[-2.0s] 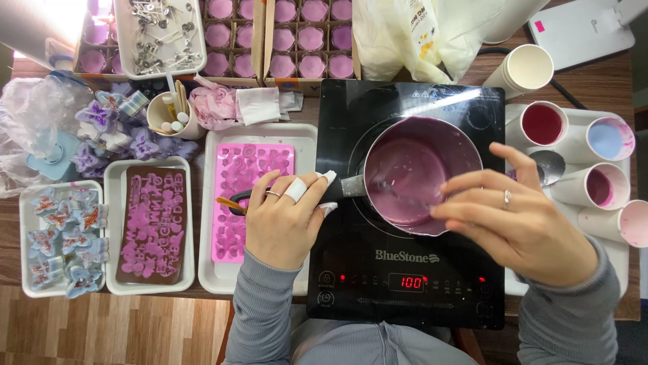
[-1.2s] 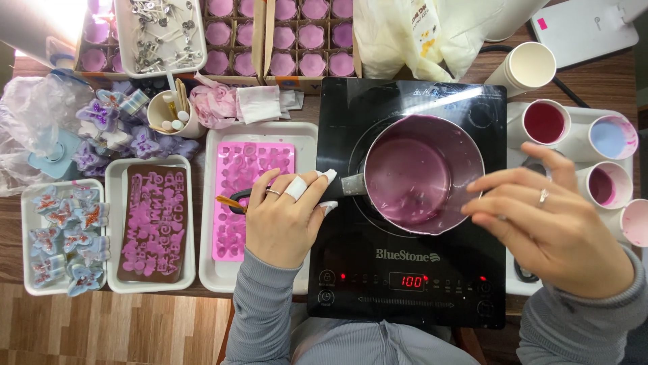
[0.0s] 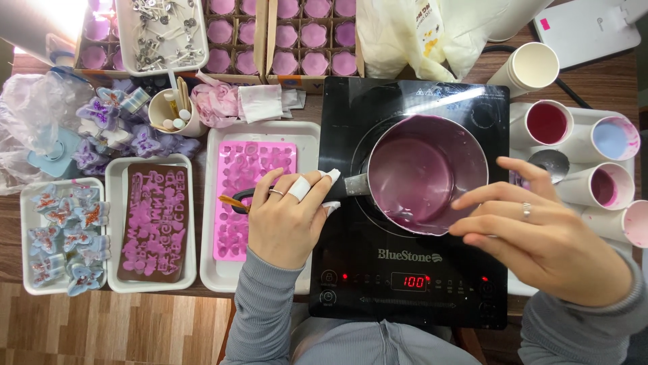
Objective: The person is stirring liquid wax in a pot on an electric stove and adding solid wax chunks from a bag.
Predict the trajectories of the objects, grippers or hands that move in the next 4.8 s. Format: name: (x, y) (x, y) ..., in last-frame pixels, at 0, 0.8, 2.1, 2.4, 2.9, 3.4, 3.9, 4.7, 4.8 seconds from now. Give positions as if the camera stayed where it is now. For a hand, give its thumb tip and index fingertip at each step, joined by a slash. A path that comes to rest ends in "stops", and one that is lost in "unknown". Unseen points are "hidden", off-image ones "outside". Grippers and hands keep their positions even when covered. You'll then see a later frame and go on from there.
long-handled metal spoon: (447, 228) (472, 217) (459, 223) (449, 167) (476, 187) (459, 227) (430, 199) (448, 225) (472, 215)
right hand: (466, 243)/(458, 232) (486, 229)/(487, 226) (476, 233)/(471, 226) (466, 179)/(459, 171) (491, 192)/(494, 190) (477, 242)/(469, 233) (447, 217)/(436, 205) (470, 239)/(461, 232) (487, 223)/(484, 222)

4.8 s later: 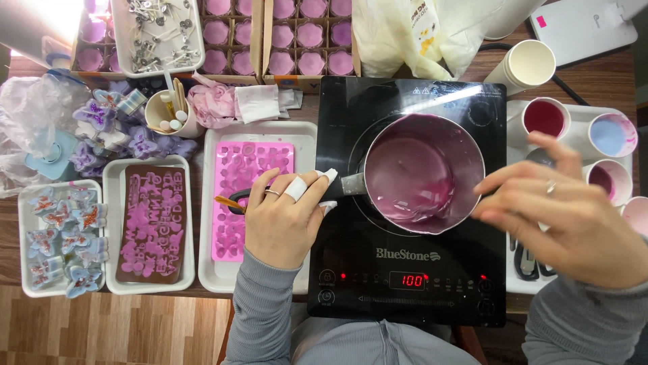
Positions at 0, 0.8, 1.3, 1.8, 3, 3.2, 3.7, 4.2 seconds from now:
long-handled metal spoon: (469, 213) (467, 185) (461, 221) (426, 209) (417, 181) (435, 221) (436, 210) (422, 191)
right hand: (484, 220)/(480, 220) (486, 196)/(485, 189) (477, 234)/(471, 225) (450, 234)/(437, 218) (432, 203)/(424, 189) (452, 235)/(445, 226) (450, 222)/(446, 213) (437, 207)/(427, 196)

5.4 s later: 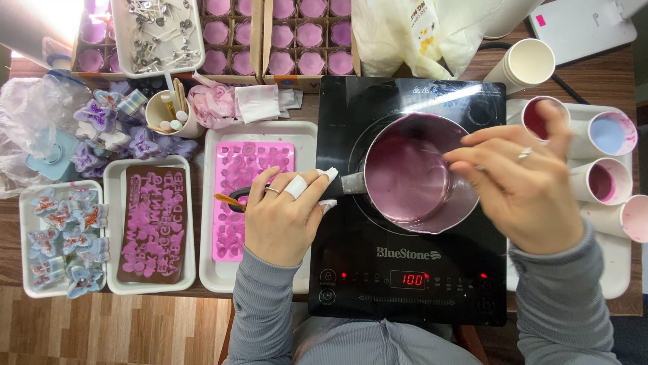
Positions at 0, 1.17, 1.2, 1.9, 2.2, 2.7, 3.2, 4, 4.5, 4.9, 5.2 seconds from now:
long-handled metal spoon: (443, 157) (447, 198) (446, 192) (443, 176) (442, 208) (436, 188) (430, 173) (441, 192) (448, 167) (469, 197) (443, 173)
left hand: (323, 201)/(326, 173) (317, 182)/(332, 155) (318, 181)/(334, 153) (323, 179)/(334, 151) (322, 179)/(333, 151) (325, 179)/(335, 151) (320, 179)/(335, 151) (321, 181)/(334, 152) stops
right hand: (452, 164)/(453, 160) (461, 205)/(456, 202) (462, 197)/(457, 193) (455, 182)/(454, 177) (458, 225)/(455, 209) (446, 204)/(444, 193) (435, 187)/(434, 177) (449, 202)/(448, 197) (460, 174)/(460, 171) (477, 193)/(482, 196) (452, 181)/(453, 179)

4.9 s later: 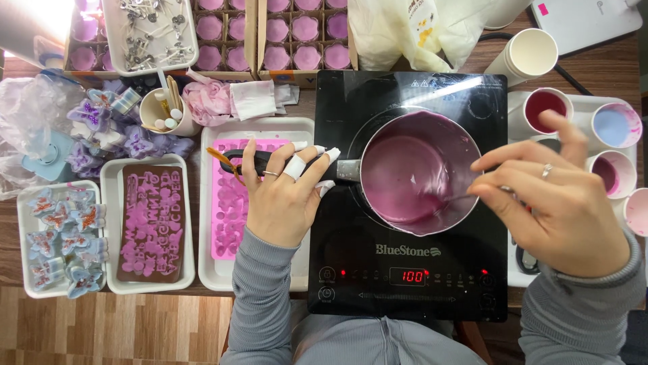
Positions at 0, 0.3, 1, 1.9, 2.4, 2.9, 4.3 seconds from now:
long-handled metal spoon: (468, 196) (442, 172) (528, 156) (504, 130) (473, 138) (459, 166) (496, 144)
left hand: (320, 183)/(329, 153) (320, 184)/(329, 156) (329, 202)/(324, 170) (323, 210)/(325, 179) stops
right hand: (476, 192)/(481, 195) (450, 180)/(452, 178) (591, 157)/(567, 166) (559, 126)/(538, 130) (513, 126)/(494, 137) (482, 148)/(482, 163) (543, 131)/(528, 140)

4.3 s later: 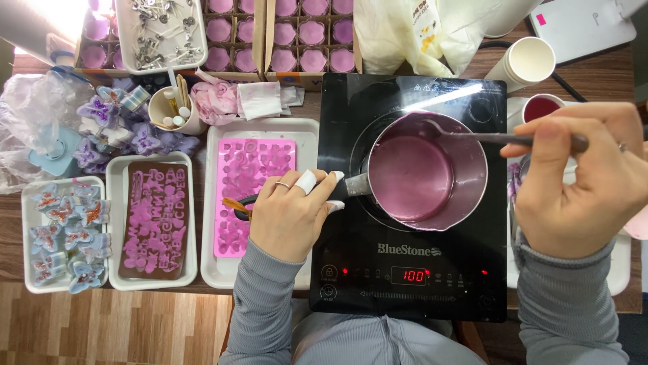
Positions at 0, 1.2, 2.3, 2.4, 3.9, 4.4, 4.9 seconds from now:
long-handled metal spoon: (501, 138) (481, 132) (553, 117) (553, 116) (520, 126) (546, 111) (521, 122)
right hand: (547, 125)/(532, 135) (510, 112)/(500, 129) outside/(616, 131) outside/(614, 121) (594, 112)/(566, 122) (640, 136)/(605, 127) (594, 107)/(564, 122)

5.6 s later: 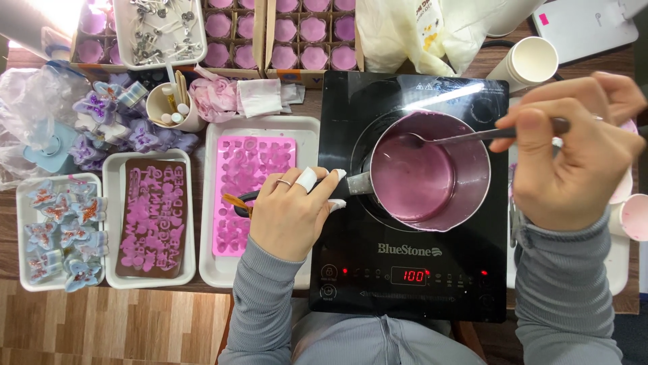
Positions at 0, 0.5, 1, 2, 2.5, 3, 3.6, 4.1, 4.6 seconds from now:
long-handled metal spoon: (486, 134) (516, 118) (525, 124) (459, 155) (446, 164) (446, 159) (443, 161) (439, 171) (456, 159)
right hand: (521, 103)/(514, 124) (571, 109)/(556, 120) (586, 111)/(568, 120) (469, 146)/(479, 147) (449, 166)/(463, 166) (447, 162)/(468, 167) (442, 161)/(456, 158) (438, 177)/(453, 173) (460, 162)/(473, 157)

